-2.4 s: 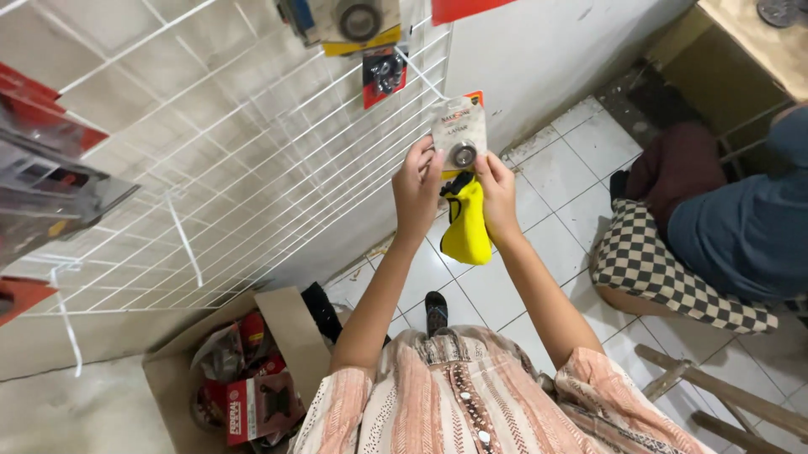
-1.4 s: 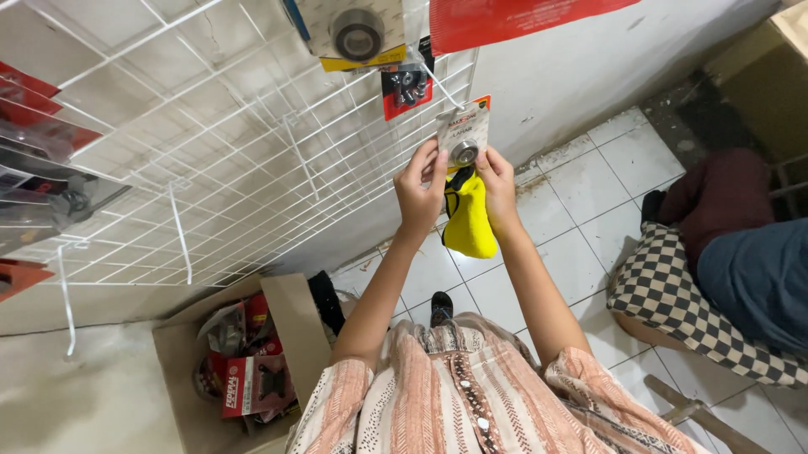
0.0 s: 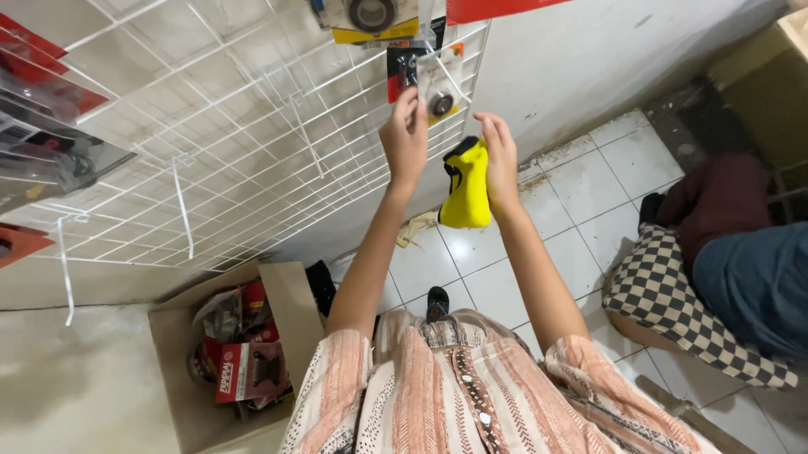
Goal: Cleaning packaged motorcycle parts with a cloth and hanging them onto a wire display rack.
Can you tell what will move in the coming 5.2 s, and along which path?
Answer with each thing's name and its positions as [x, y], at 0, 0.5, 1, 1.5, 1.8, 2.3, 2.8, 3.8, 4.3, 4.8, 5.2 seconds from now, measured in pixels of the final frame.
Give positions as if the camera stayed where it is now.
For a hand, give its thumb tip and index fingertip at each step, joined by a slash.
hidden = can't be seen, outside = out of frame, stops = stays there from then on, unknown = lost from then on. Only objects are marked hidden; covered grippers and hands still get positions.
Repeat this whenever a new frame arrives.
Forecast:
yellow cloth with black trim: [466, 187] [479, 210] [411, 277] [327, 342] [320, 367] [337, 363] [331, 374] [334, 315] [330, 325] [332, 326] [354, 310]
white carded bearing package: [439, 84] [468, 66] stops
red Federal parts package: [250, 372] [250, 372] [250, 372] [250, 372] [250, 372] [250, 372] [242, 397] [214, 405] [241, 384] [250, 371] outside
left hand: [424, 104]/[416, 89] [426, 116]/[419, 99] [380, 266]/[371, 249] [312, 359]/[324, 340] [297, 370]/[316, 353] [370, 355]/[369, 353] [371, 358]/[367, 353] [338, 345]/[334, 353] [369, 344]/[364, 342] [368, 339]/[367, 342] [276, 335]/[287, 333]
right hand: [486, 123]/[473, 117] [517, 163]/[496, 166] [418, 232]/[402, 218] [316, 354]/[312, 317] [304, 373]/[300, 342] [334, 360]/[346, 351] [327, 369]/[339, 358] [331, 323]/[342, 297] [335, 323]/[331, 304] [335, 325]/[334, 311] [348, 310]/[363, 294]

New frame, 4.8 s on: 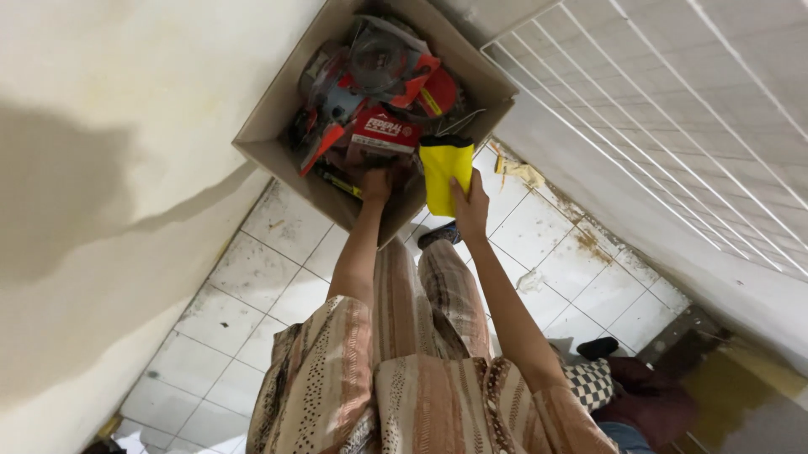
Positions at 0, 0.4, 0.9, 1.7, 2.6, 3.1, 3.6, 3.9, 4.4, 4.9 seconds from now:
yellow cloth with black trim: [446, 174] [477, 188] [553, 211] [805, 433] [762, 439] [747, 438] [757, 453] outside outside outside
red blister pack of pink rollers: hidden [404, 119] [489, 144] outside [782, 385] [747, 381] [758, 369] [789, 395] [797, 425] [807, 420]
red Federal parts package: [384, 136] outside stops
left hand: [390, 176]/[386, 176] [393, 107]/[387, 109] [477, 116]/[508, 96] outside outside outside [803, 308]/outside outside outside outside
right hand: [454, 179]/[462, 165] [485, 190]/[490, 183] [560, 230]/[589, 185] [760, 424]/outside outside/[801, 386] outside/[774, 385] outside/[765, 395] outside/[767, 421] outside outside

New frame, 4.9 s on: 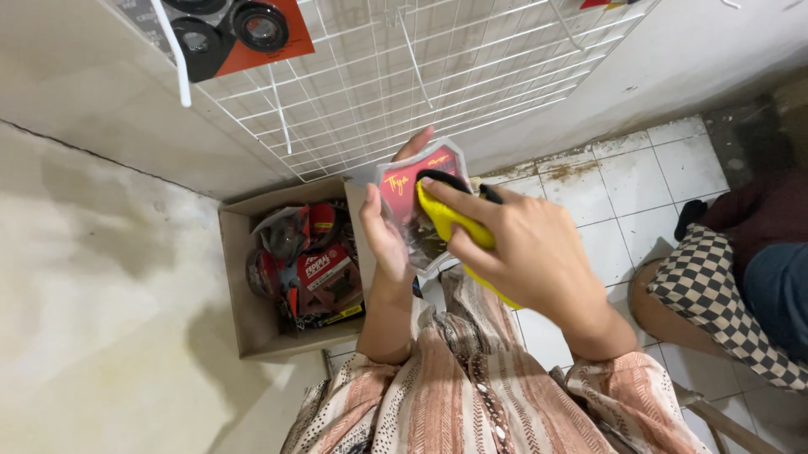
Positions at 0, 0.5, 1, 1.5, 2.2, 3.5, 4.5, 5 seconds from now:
yellow cloth with black trim: [454, 221] [470, 211] [457, 231] [469, 246] [439, 280] [460, 251] [464, 261] [444, 238]
red blister pack of pink rollers: [423, 202] [420, 206] [397, 194] [383, 201] [390, 198] [434, 204] [394, 215] [451, 205]
left hand: [376, 185]/[427, 130] [371, 190]/[420, 129] [346, 192]/[388, 134] [326, 210]/[366, 146] [330, 208]/[370, 137] [383, 198]/[443, 144] [339, 207]/[393, 147] [396, 192]/[458, 146]
right hand: [449, 225]/[435, 181] [470, 216]/[456, 162] [458, 238]/[447, 184] [466, 251]/[445, 208] [445, 276]/[415, 227] [457, 249]/[434, 186] [464, 263]/[444, 204] [446, 254]/[424, 191]

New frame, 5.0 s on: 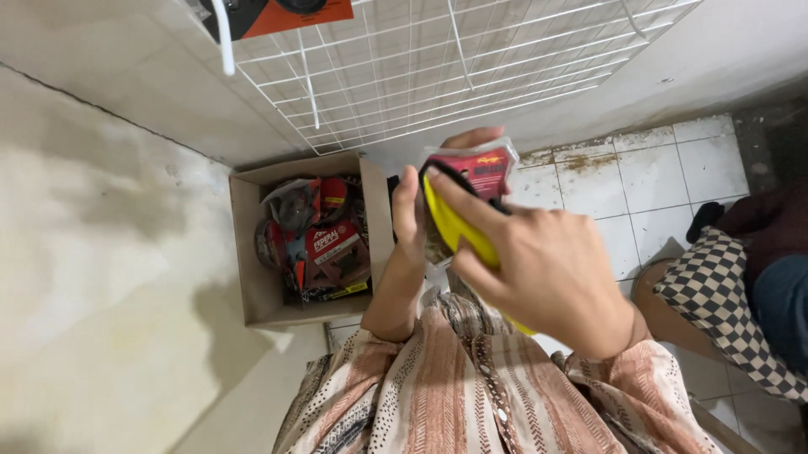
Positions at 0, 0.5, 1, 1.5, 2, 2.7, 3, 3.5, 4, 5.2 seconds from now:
yellow cloth with black trim: [460, 224] [461, 218] [467, 256] [471, 260] [465, 256] [466, 208] [477, 249] [485, 215] [501, 207] [462, 230]
red blister pack of pink rollers: [470, 189] [463, 197] [428, 183] [420, 190] [419, 185] [447, 187] [435, 187] [436, 189] [437, 187] [406, 164]
left hand: [412, 172]/[482, 126] [411, 167]/[483, 132] [371, 153]/[438, 123] [366, 151]/[443, 109] [372, 142]/[445, 107] [401, 145]/[474, 118] [392, 147]/[467, 114] [386, 147]/[472, 106] [370, 136]/[449, 96] [343, 176]/[375, 99]
right hand: [460, 241]/[442, 172] [459, 231]/[442, 167] [466, 257]/[438, 211] [466, 266]/[432, 222] [457, 254]/[424, 217] [468, 206]/[431, 151] [462, 242]/[426, 203] [477, 217]/[439, 176] [492, 194]/[459, 143] [438, 238]/[446, 207]

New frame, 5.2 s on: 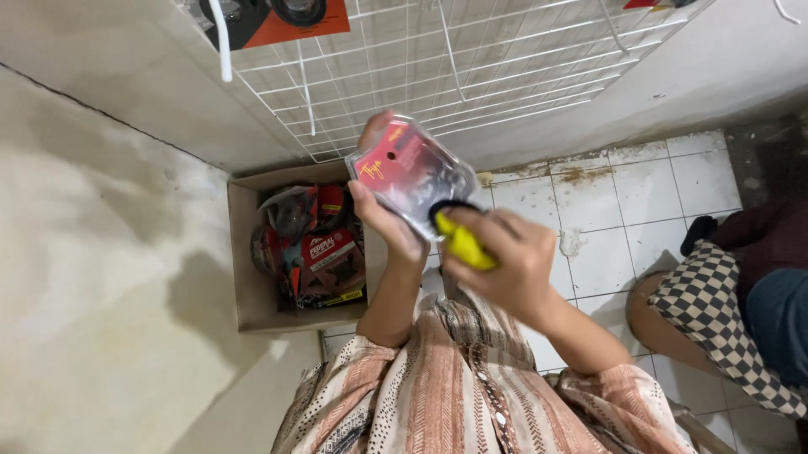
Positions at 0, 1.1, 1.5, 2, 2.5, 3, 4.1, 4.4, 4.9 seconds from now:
yellow cloth with black trim: [465, 240] [442, 249] [494, 215] [444, 268] [423, 232] [437, 195] [473, 178] [490, 187] [439, 264]
red blister pack of pink rollers: [410, 174] [391, 165] [410, 165] [396, 167] [441, 168] [452, 143] [432, 211] [436, 204] [380, 187]
left hand: [349, 184]/[382, 111] [347, 172]/[352, 110] [343, 179]/[393, 115] [327, 178]/[365, 115] [371, 171]/[440, 105] [398, 168]/[456, 111] [399, 209]/[431, 126] [398, 211]/[436, 131] [320, 212]/[350, 138]
right hand: [441, 247]/[449, 217] [435, 261]/[427, 207] [465, 220]/[463, 171] [437, 272]/[417, 230] [410, 220]/[400, 210] [417, 181]/[412, 175] [453, 174]/[440, 161] [476, 178]/[474, 154] [430, 260]/[420, 252]

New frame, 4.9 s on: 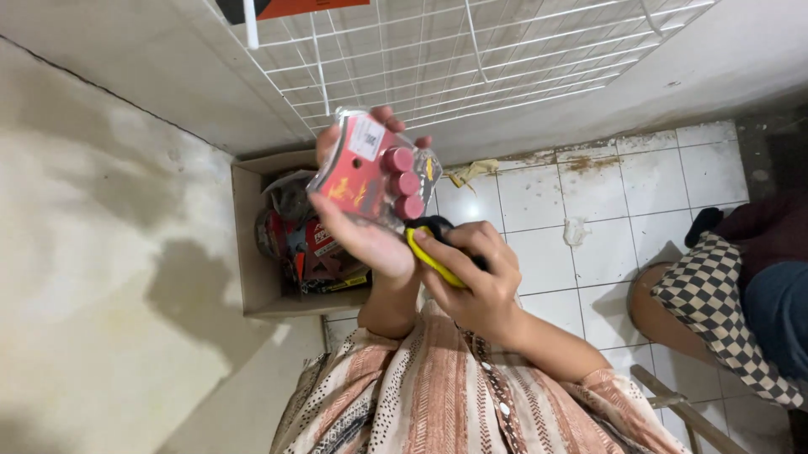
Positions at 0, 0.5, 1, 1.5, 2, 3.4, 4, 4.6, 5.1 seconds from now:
yellow cloth with black trim: [437, 253] [465, 181] [433, 235] [473, 272] [439, 274] [505, 260] [514, 182] [485, 218] [487, 186]
red blister pack of pink rollers: [375, 173] [437, 185] [411, 156] [384, 161] [365, 160] [456, 166] [473, 183] [471, 163] [451, 190]
left hand: [312, 198]/[344, 120] [411, 201]/[451, 130] [351, 170]/[372, 97] [322, 158]/[351, 86] [299, 150]/[331, 81] [394, 137]/[434, 92] [422, 151]/[460, 106] [428, 147]/[470, 100] [391, 163]/[453, 103]
right hand: [427, 249]/[417, 241] [442, 162]/[437, 140] [425, 250]/[409, 210] [458, 261]/[431, 212] [432, 263]/[400, 222] [487, 247]/[477, 227] [497, 181]/[487, 165] [480, 220]/[469, 220] [462, 169]/[459, 159]

